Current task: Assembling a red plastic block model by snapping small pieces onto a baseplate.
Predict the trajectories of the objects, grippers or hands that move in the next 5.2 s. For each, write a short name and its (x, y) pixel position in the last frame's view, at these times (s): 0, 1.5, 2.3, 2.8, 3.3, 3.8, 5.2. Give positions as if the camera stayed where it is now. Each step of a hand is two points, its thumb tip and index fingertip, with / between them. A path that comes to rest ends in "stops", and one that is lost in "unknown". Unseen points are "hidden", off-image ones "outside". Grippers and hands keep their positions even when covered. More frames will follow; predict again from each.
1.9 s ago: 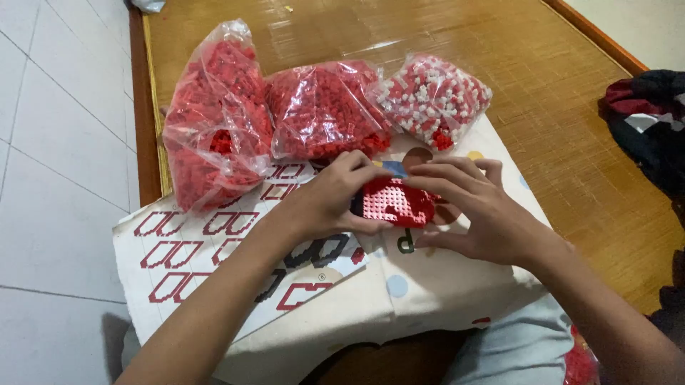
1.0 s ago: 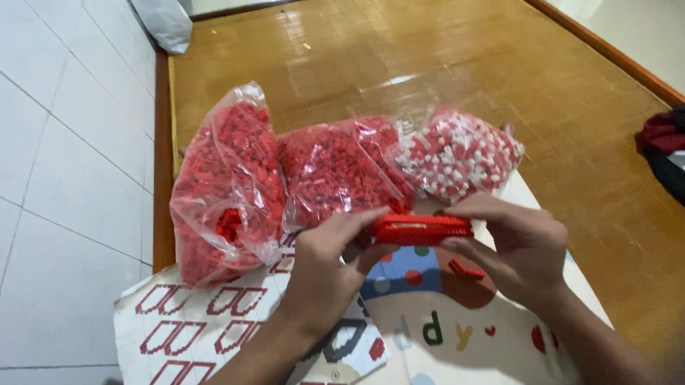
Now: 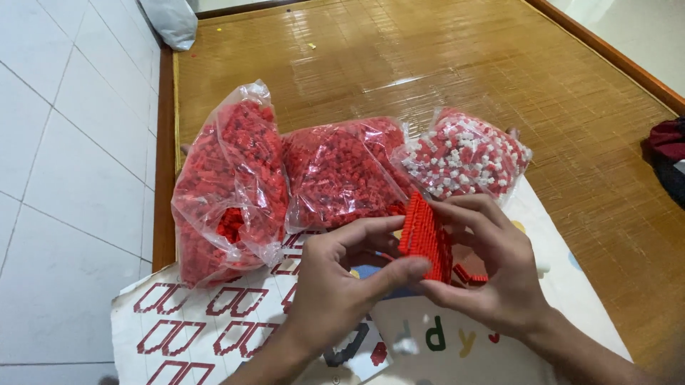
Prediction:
red block model plate: (424, 242) (433, 257) (411, 243) (426, 260) (452, 248) (451, 293) (476, 303)
left hand: (422, 274)/(414, 224) (436, 289)/(422, 211) (442, 280)/(404, 199) (465, 289)/(413, 232) (453, 302)/(415, 212) (454, 321)/(455, 286) (471, 339)/(461, 307)
right hand: (418, 282)/(429, 205) (440, 307)/(431, 217) (436, 278)/(448, 244) (438, 308)/(462, 275) (465, 275)/(499, 261) (476, 324)/(487, 294) (498, 337)/(506, 306)

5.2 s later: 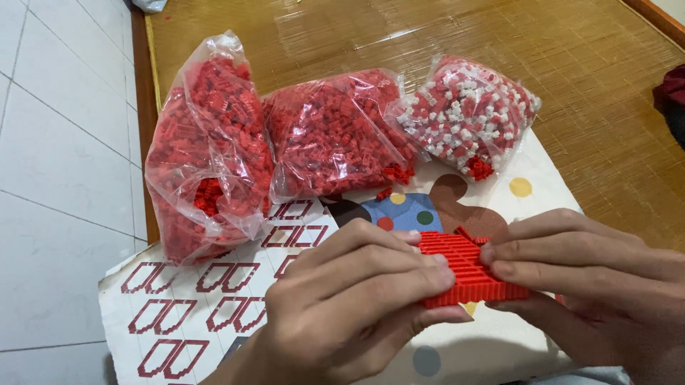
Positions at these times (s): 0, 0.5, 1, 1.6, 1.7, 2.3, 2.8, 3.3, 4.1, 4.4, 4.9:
red block model plate: (467, 272) (465, 275) (467, 276) (443, 244) (443, 241) (447, 256) (446, 232) (458, 251) (450, 256) (448, 243) (439, 223)
left hand: (460, 311)/(448, 279) (462, 313)/(448, 284) (457, 308)/(443, 280) (443, 277)/(429, 238) (446, 288)/(429, 233) (448, 289)/(438, 271) (431, 251)/(426, 226) (444, 257)/(449, 235) (445, 270)/(441, 254) (418, 241)/(423, 227) (420, 200)/(424, 207)
right hand: (491, 304)/(500, 272) (492, 307)/(500, 275) (496, 309)/(497, 270) (453, 254)/(460, 233) (453, 250)/(465, 229) (461, 270)/(482, 252) (465, 257)/(462, 209) (455, 284)/(471, 251) (460, 276)/(482, 258) (453, 269)/(453, 235) (448, 235)/(462, 238)

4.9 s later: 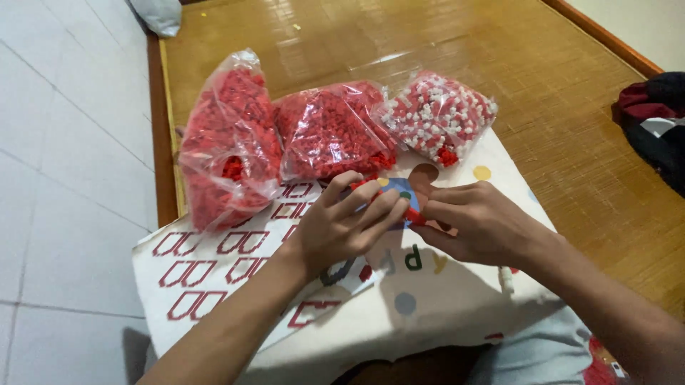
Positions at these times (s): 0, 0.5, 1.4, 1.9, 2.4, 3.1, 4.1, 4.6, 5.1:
red block model plate: (410, 216) (406, 206) (371, 204) (381, 194) (385, 211) (387, 220) (389, 208) (396, 216) (390, 217)
left hand: (394, 198)/(397, 203) (399, 195)/(398, 192) (369, 205)/(372, 183) (374, 199)/(360, 168) (379, 211)/(367, 197) (380, 215)/(368, 208) (386, 208)/(375, 202) (392, 222)/(393, 209) (385, 219)/(388, 207)
right hand: (418, 227)/(429, 229) (415, 222)/(428, 224) (398, 230)/(396, 196) (404, 189)/(400, 174) (396, 201)/(396, 187) (397, 207)/(398, 200) (400, 214)/(391, 186) (402, 217)/(397, 206) (398, 219)/(392, 209)

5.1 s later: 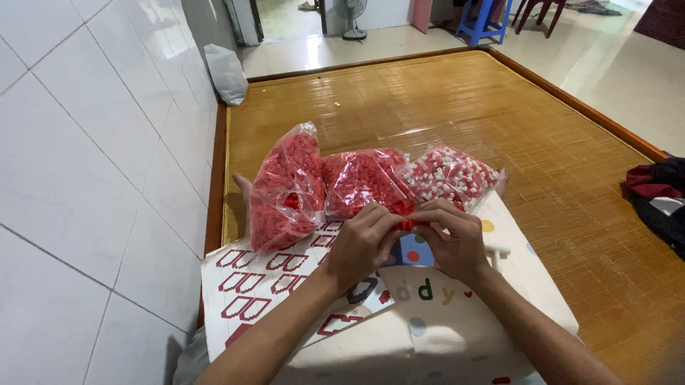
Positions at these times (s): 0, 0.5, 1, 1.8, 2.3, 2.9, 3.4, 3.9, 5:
left hand: (402, 228)/(404, 220) (406, 231)/(405, 222) (395, 214)/(397, 203) (408, 229)/(410, 217) (404, 224)/(407, 217) (404, 231)/(407, 221) stops
right hand: (409, 223)/(405, 216) (406, 221)/(405, 217) (414, 219)/(416, 204) (408, 225)/(409, 217) (406, 225)/(407, 212) (405, 230)/(407, 224) (403, 235)/(413, 232) (401, 235)/(411, 236) (400, 234)/(409, 227)

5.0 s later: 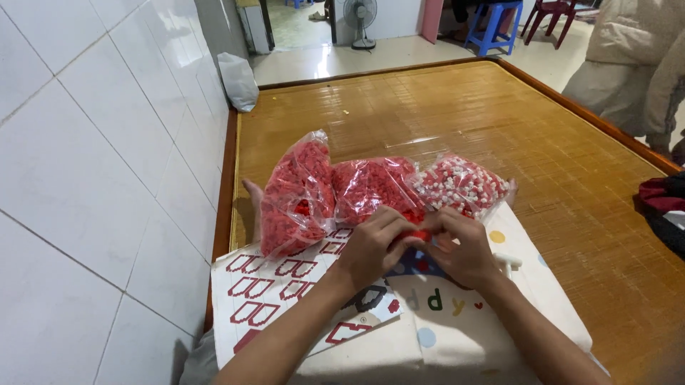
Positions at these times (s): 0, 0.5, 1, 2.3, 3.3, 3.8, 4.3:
red block model plate: (416, 235) (428, 219) (425, 226) (424, 226) (424, 229) (416, 223) (416, 220)
left hand: (419, 237)/(416, 231) (413, 225)/(413, 207) (419, 233)/(420, 214) (409, 231)/(414, 220) (418, 234)/(422, 222) (408, 229)/(414, 216) (404, 223)/(412, 212)
right hand: (410, 240)/(419, 234) (428, 220)/(429, 213) (426, 225)/(425, 215) (420, 229)/(428, 221) (421, 227)/(422, 221) (420, 228)/(424, 218) (418, 228)/(425, 225)

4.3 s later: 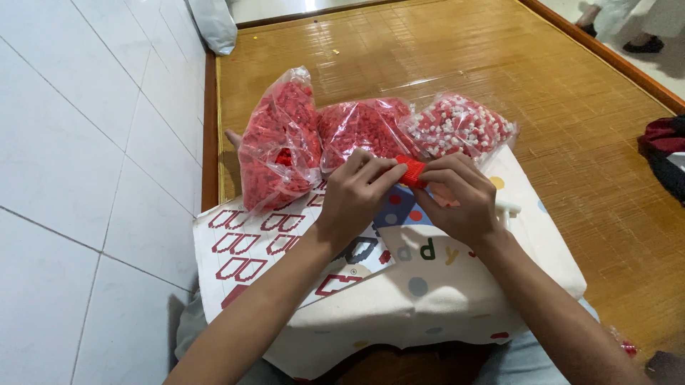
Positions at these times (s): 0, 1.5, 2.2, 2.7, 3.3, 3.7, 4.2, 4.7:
left hand: (396, 176)/(405, 163) (399, 179)/(401, 149) (401, 172)/(399, 160) (400, 176)/(393, 170) (395, 180)/(392, 181) stops
right hand: (411, 180)/(419, 177) (416, 183)/(425, 179) (426, 178)/(431, 167) (435, 161)/(437, 158) (431, 167)/(430, 174) (424, 178)/(423, 174) (416, 206)/(414, 194) (414, 203)/(413, 199)

